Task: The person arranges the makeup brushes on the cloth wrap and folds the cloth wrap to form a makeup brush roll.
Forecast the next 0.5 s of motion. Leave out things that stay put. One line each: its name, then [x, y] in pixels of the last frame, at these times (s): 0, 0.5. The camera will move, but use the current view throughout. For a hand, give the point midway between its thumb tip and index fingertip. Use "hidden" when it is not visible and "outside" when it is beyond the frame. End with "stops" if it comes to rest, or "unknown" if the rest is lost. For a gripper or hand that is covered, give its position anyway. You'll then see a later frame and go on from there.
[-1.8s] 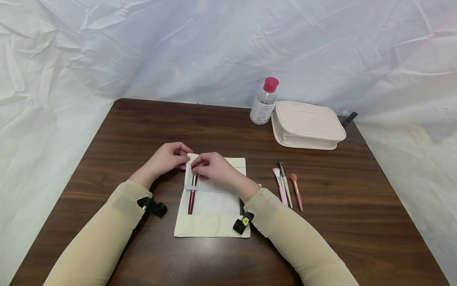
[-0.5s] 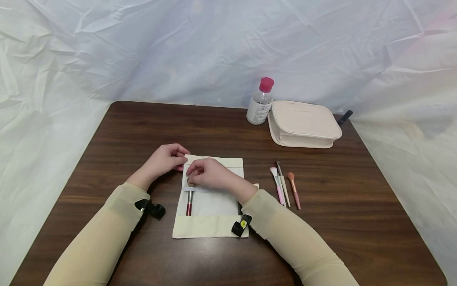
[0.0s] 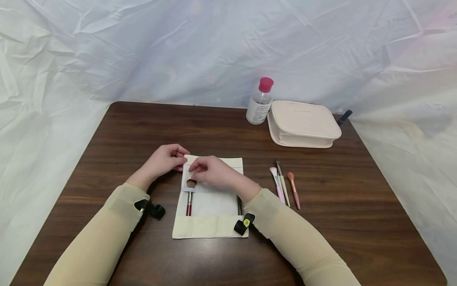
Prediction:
right hand: [191, 176] [213, 169]

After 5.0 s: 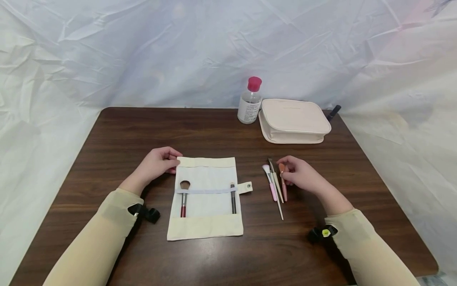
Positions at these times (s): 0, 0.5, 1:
coral brush with orange bristles: [283, 183] [279, 179] [273, 175]
right hand: [282, 170] [278, 165] [273, 162]

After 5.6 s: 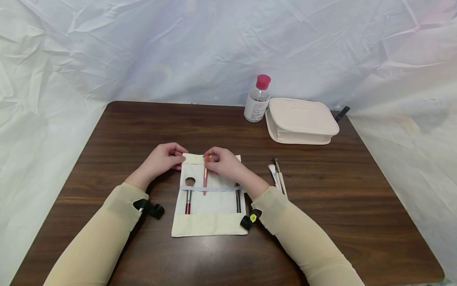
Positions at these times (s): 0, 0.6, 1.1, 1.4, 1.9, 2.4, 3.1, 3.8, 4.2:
coral brush with orange bristles: [206, 176] [205, 180] [204, 187] [204, 190] [204, 193] stops
right hand: [204, 162] [205, 166] [205, 170] [204, 172] [204, 175] [203, 176] [206, 171] [235, 161] [259, 157]

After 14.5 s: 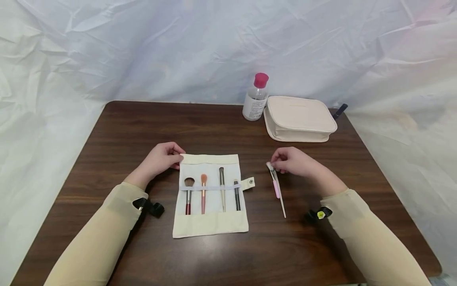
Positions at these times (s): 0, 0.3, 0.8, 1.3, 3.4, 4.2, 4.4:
slim white makeup brush: [280, 194] [280, 194] [287, 192] [290, 189] [258, 174] [242, 166] [240, 166]
right hand: [274, 165] [280, 174] [281, 177] [282, 174] [258, 154] [247, 146] [244, 145]

